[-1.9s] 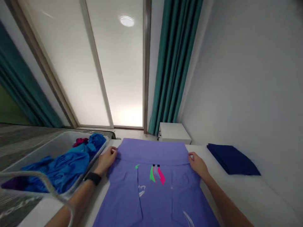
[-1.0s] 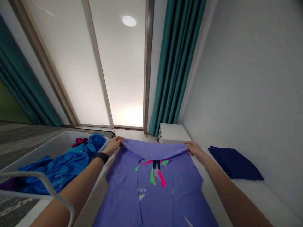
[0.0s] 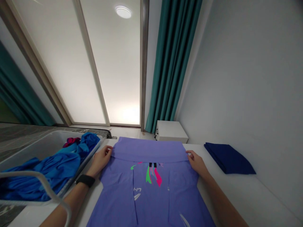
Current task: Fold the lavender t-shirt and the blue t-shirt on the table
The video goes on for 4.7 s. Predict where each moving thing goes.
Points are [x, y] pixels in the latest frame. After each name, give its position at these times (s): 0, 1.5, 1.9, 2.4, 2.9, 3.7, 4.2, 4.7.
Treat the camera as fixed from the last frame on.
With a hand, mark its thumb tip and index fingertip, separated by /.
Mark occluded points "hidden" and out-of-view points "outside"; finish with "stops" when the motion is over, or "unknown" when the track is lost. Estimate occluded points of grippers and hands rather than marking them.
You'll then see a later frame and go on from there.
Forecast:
lavender t-shirt: [150, 182] [151, 177] [151, 175] [151, 176] [151, 180] stops
left hand: [112, 150]/[112, 149] [120, 138]/[120, 138] [120, 136]/[121, 137] [119, 137]/[120, 137] [113, 149]/[114, 147] [112, 150]/[114, 148] [151, 150]/[152, 143] [151, 150]/[151, 144]
right hand: [188, 155]/[185, 153] [182, 143]/[180, 141] [182, 142]/[180, 139] [183, 142]/[182, 140] [188, 152]/[186, 149] [189, 155]/[186, 152] [156, 148]/[157, 142] [155, 149]/[156, 142]

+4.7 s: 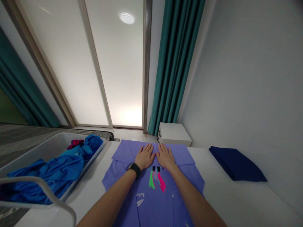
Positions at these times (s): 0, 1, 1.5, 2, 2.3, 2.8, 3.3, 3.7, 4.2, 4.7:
left hand: [154, 153]/[154, 147] [146, 156]/[145, 149] [143, 152]/[142, 145] [136, 150]/[135, 143] [130, 149]/[128, 142] [121, 146]/[122, 141] [120, 146]/[123, 141] [118, 145]/[122, 144] [118, 146]/[122, 143] [121, 143]/[124, 142]
right hand: [158, 152]/[159, 145] [159, 157]/[162, 149] [161, 152]/[164, 145] [168, 152]/[171, 146] [177, 152]/[181, 146] [179, 152]/[184, 147] [164, 159]/[163, 151] [120, 171]/[114, 167] [119, 171]/[113, 164] [120, 170]/[113, 164]

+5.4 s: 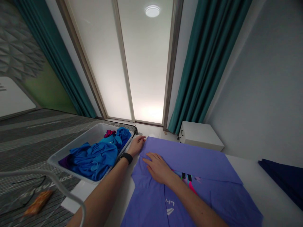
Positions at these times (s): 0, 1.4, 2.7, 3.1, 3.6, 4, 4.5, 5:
left hand: [143, 140]/[146, 138] [142, 142]/[146, 149] [148, 136]/[149, 135] [147, 136]/[148, 135] [148, 140]/[150, 135] [148, 143]/[149, 138] [153, 143]/[153, 137] [167, 151]/[166, 143]
right hand: [148, 166]/[142, 160] [149, 156]/[143, 154] [146, 163]/[142, 156] [145, 167]/[140, 159] [156, 154]/[155, 145] [158, 154]/[160, 145] [179, 153]/[180, 145] [207, 156]/[210, 149]

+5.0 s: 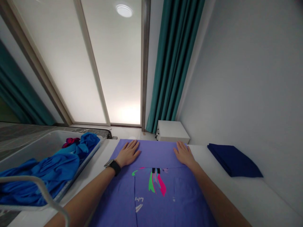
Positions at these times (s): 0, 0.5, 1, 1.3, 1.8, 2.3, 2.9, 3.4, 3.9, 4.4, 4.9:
lavender t-shirt: [153, 185] [153, 185] [153, 185] [152, 180] [152, 175] stops
left hand: [140, 152]/[139, 143] [139, 152]/[138, 144] [138, 152]/[138, 144] [148, 150]/[149, 143] [180, 141]/[180, 140] [181, 142]/[182, 143] stops
right hand: [174, 149]/[177, 143] [182, 149]/[185, 144] [186, 146]/[185, 144] [186, 145]/[184, 143] [187, 144]/[185, 143] [187, 144]/[185, 144] [185, 141]/[183, 144] [187, 140]/[185, 142] [188, 141]/[185, 140] [187, 141]/[185, 142] [186, 143]/[185, 143]

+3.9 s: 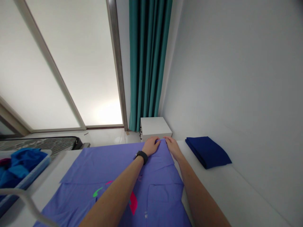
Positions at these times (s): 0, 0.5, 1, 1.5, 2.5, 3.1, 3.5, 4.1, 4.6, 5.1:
lavender t-shirt: [121, 190] [121, 190] [121, 190] [121, 190] [121, 190] [121, 191] [122, 196] stops
left hand: [160, 141]/[160, 142] [160, 141]/[160, 142] [161, 141]/[161, 142] [161, 141]/[161, 143] [159, 142]/[161, 141] [159, 142]/[160, 141] [137, 144]/[139, 143] [87, 149]/[90, 151] [92, 150]/[95, 148] [86, 150]/[87, 151]
right hand: [166, 139]/[163, 138] [165, 139]/[163, 141] [164, 142]/[163, 142] [164, 142]/[163, 141] [167, 139]/[163, 139] [164, 141]/[162, 139] [164, 142]/[163, 141] [164, 143]/[163, 141] [160, 142]/[159, 141] [161, 143]/[161, 145]

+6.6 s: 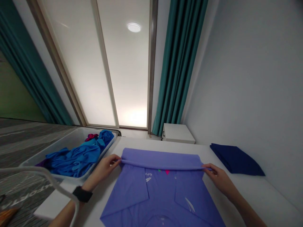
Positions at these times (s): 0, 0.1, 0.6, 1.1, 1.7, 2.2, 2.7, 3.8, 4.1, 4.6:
left hand: [122, 161]/[122, 162] [121, 164]/[122, 165] [123, 164]/[122, 164] [121, 164]/[120, 163] [141, 170]/[143, 157] [148, 165]/[148, 154] [158, 163]/[158, 153] [127, 153]/[126, 147] [140, 161]/[140, 151] [141, 161]/[140, 152]
right hand: [203, 169]/[202, 169] [205, 171]/[202, 171] [206, 171]/[203, 163] [207, 173]/[201, 165] [181, 170]/[181, 160] [169, 162]/[170, 154] [164, 160]/[164, 152] [163, 162]/[164, 153] [163, 161]/[164, 152] [171, 159]/[173, 152]

